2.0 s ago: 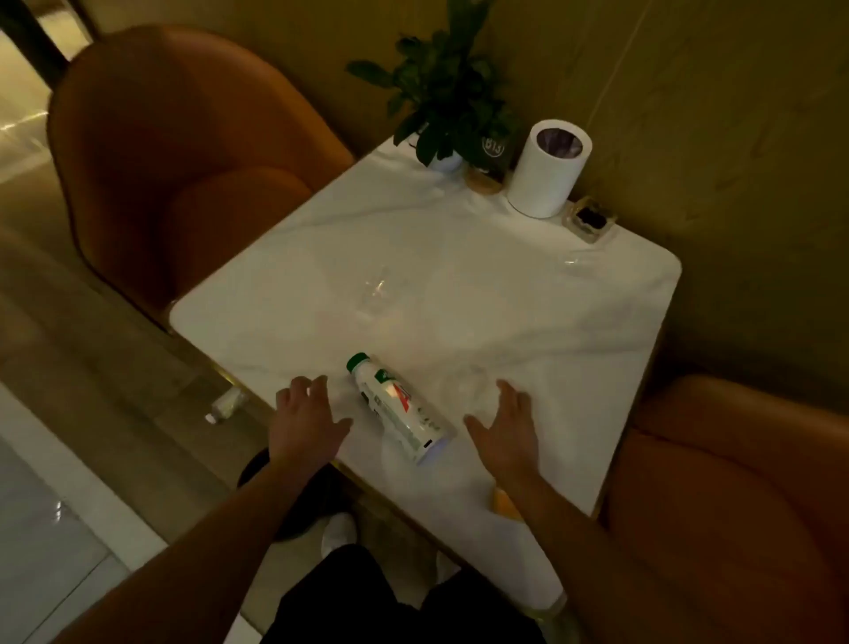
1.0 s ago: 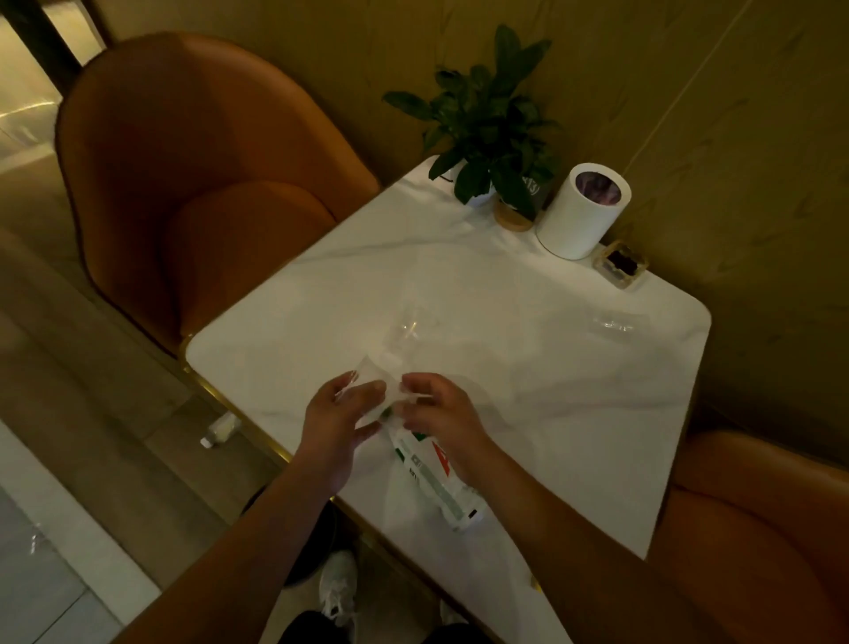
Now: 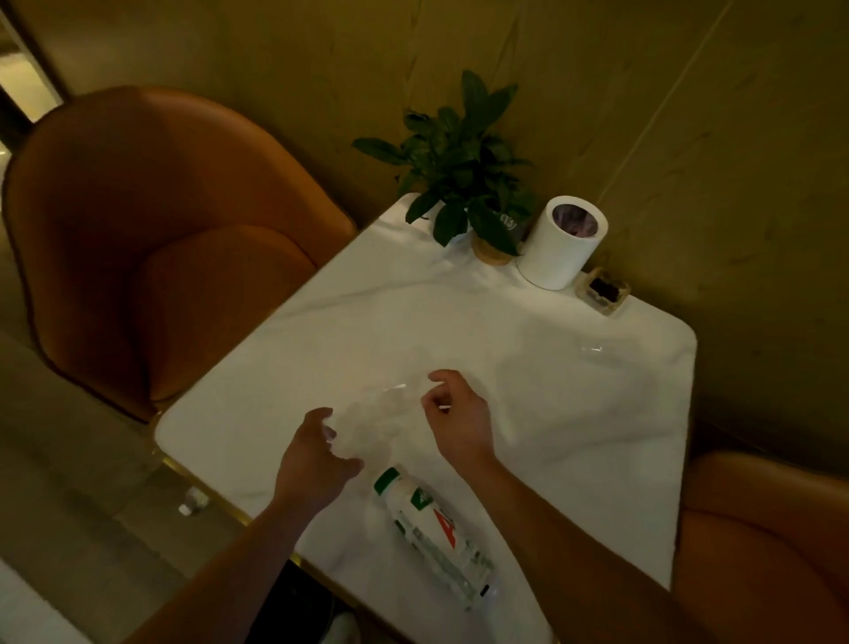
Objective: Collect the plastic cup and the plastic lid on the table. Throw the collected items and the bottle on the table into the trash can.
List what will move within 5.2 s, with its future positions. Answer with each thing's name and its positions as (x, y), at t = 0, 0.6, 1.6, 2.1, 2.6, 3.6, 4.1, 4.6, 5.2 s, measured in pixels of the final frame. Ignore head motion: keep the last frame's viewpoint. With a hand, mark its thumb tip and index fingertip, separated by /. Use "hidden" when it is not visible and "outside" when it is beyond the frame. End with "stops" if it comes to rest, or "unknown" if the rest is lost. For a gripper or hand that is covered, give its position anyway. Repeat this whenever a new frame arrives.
clear plastic cup: (345, 432) (423, 416) (499, 387) (479, 408) (470, 450) (468, 479) (468, 472) (478, 483) (493, 495)
clear plastic cup: (403, 401) (438, 412) hidden hidden hidden hidden hidden hidden hidden
clear plastic cup: (600, 349) (600, 349) (604, 357) (554, 386) (509, 433) hidden hidden hidden hidden
small shiny yellow box: (560, 628) (560, 628) (560, 628) (560, 628) (560, 628) (560, 628) (556, 600) (578, 548) (516, 481)
left hand: (365, 464)/(333, 413) (439, 452)/(420, 399) (525, 413)/(500, 363) (502, 438)/(478, 390) (497, 477)/(479, 417) (500, 526)/(472, 451) (500, 516)/(474, 451) (507, 537)/(487, 463) (518, 554)/(514, 474)
right hand: (428, 398)/(425, 383) (459, 434)/(446, 424) (604, 369)/(611, 345) (556, 402)/(558, 372) (530, 411)/(524, 380) (587, 612)/(601, 577) (558, 621)/(596, 594) (622, 563)/(618, 549) (562, 507)/(570, 504)

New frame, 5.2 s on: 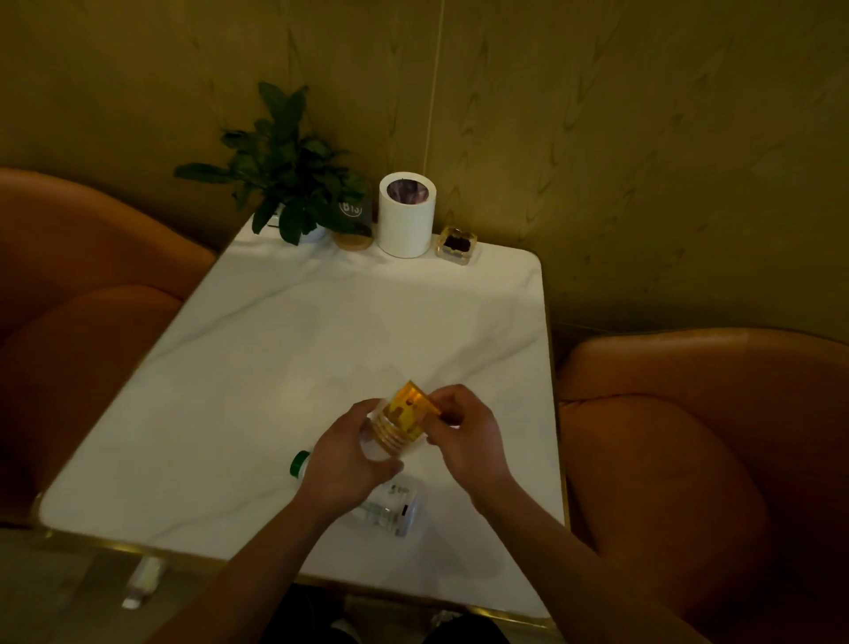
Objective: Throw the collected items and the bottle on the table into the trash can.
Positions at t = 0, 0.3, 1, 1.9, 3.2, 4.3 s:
clear plastic cup: (385, 433) (350, 441) (246, 488) (125, 621) outside outside
small shiny yellow box: (403, 416) (365, 423) (259, 461) (124, 586) outside outside
white bottle with green cap: (378, 501) (378, 501) (343, 480) (268, 486) outside (282, 627)
left hand: (403, 464)/(386, 405) (374, 468)/(351, 412) (277, 505)/(249, 479) (165, 619)/(137, 605) outside outside
right hand: (422, 412)/(427, 407) (389, 420)/(382, 402) (353, 523)/(367, 474) (283, 522)/(276, 469) outside/(226, 630) outside/(259, 622)

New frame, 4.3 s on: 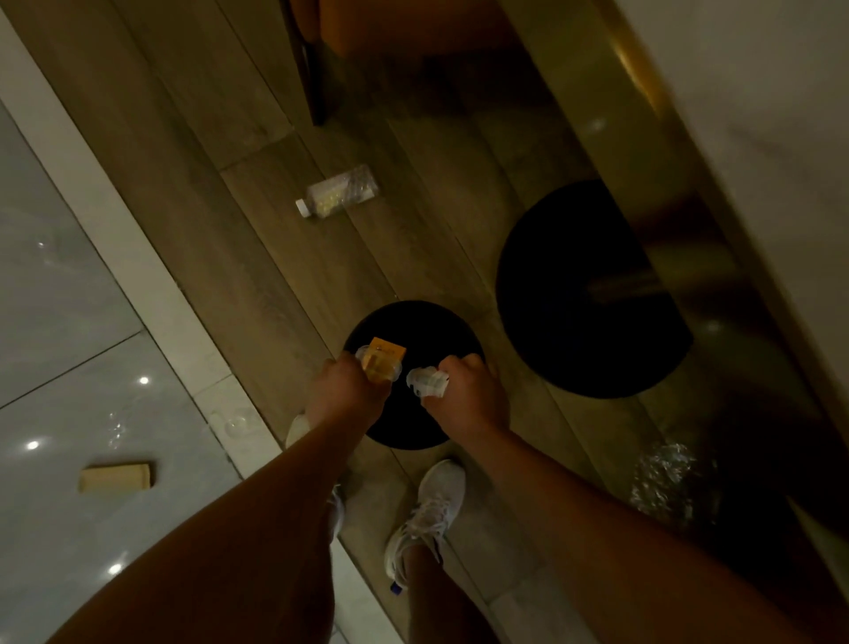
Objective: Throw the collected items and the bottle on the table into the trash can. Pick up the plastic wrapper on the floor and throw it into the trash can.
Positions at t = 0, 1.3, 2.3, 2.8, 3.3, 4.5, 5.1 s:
small shiny yellow box: (382, 359) (419, 381) hidden hidden hidden hidden hidden
white bottle with green cap: (428, 382) (404, 369) stops
crumpled clear plastic wrapper: (670, 489) (670, 489) (670, 489) (670, 489) (633, 465) (510, 424) (405, 508)
left hand: (393, 374)/(359, 367) (389, 474)/(381, 429) outside (516, 509)/(523, 481) (493, 494)/(495, 469) (503, 499)/(498, 460) (395, 588)/(398, 559)
right hand: (423, 401)/(441, 373) (475, 482)/(486, 445) outside unknown

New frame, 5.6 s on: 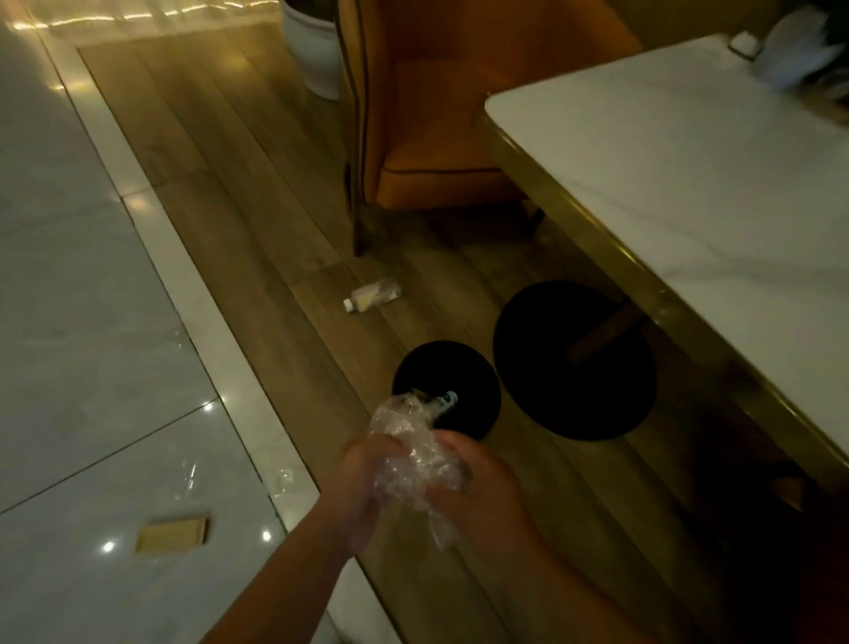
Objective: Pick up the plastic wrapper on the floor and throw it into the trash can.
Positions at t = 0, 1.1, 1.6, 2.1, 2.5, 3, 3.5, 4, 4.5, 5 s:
crumpled clear plastic wrapper: (417, 454) (448, 358) (427, 364) (453, 392) (441, 386) (438, 384) (456, 400) (459, 404) (458, 391) (453, 374)
clear bottle with white cap: (373, 296) (373, 296) (373, 296) (381, 293) (377, 301) (395, 329) (423, 376) stops
left hand: (409, 458)/(423, 442) (388, 332)/(389, 325) (343, 287)/(344, 280) (374, 303)/(371, 280) (375, 312)/(369, 306) (391, 318)/(397, 306) (424, 360)/(419, 347) (432, 372)/(439, 349) (425, 361)/(434, 347) (425, 352)/(432, 340)
right hand: (418, 483)/(416, 442) (459, 359)/(463, 362) (426, 361)/(436, 365) (437, 389)/(448, 383) (440, 385)/(452, 389) (436, 394)/(453, 391) (453, 411)/(478, 411) (455, 418)/(482, 417) (452, 406)/(478, 402) (442, 363)/(479, 375)

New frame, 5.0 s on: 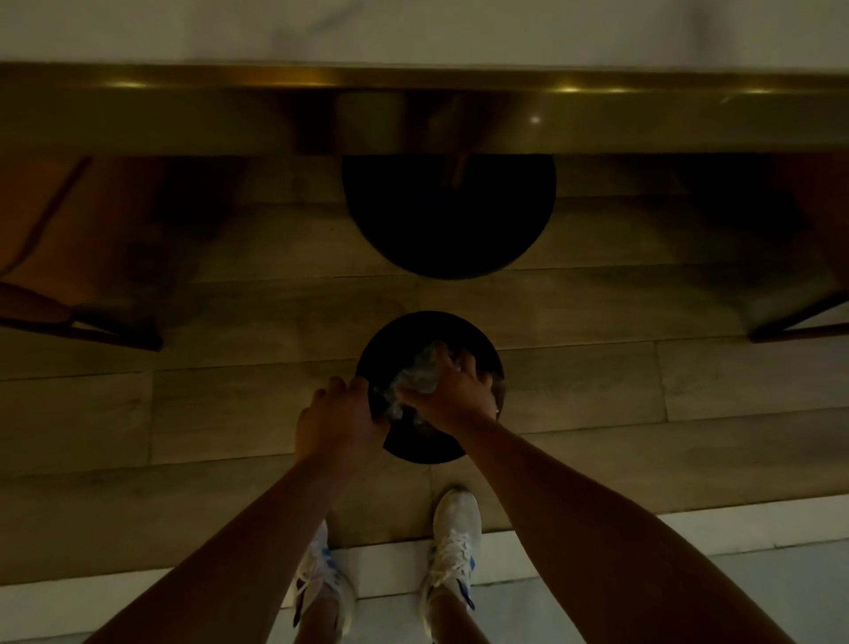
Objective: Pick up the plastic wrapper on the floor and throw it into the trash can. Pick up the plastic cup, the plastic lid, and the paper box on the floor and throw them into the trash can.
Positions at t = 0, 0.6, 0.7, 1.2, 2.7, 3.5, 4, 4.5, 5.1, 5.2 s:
left hand: (380, 412)/(365, 385) (361, 428)/(343, 394) (352, 436)/(332, 397) (199, 569)/(164, 523) outside outside outside outside outside outside
right hand: (403, 389)/(439, 344) (429, 411)/(433, 390) (431, 413)/(435, 391) (336, 482)/(340, 429) outside outside outside outside outside outside

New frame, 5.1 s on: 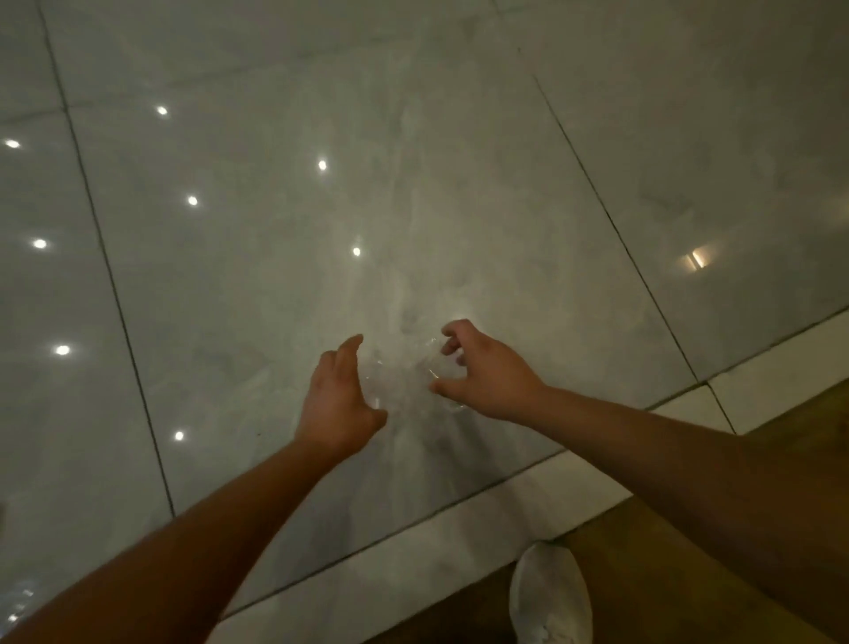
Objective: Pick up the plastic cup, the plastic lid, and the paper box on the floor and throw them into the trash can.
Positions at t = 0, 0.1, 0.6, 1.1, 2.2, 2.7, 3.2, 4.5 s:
clear plastic cup: (382, 381) (365, 363) (158, 370) outside outside outside outside outside
clear plastic cup: (444, 368) (417, 342) (164, 352) outside hidden hidden hidden hidden
clear plastic cup: hidden hidden hidden hidden (19, 575) outside outside hidden
left hand: (390, 413)/(359, 337) (362, 394)/(341, 308) (169, 414)/(127, 320) outside outside outside outside outside
right hand: (427, 385)/(441, 334) (398, 345)/(412, 304) (192, 379)/(160, 315) outside outside outside outside outside

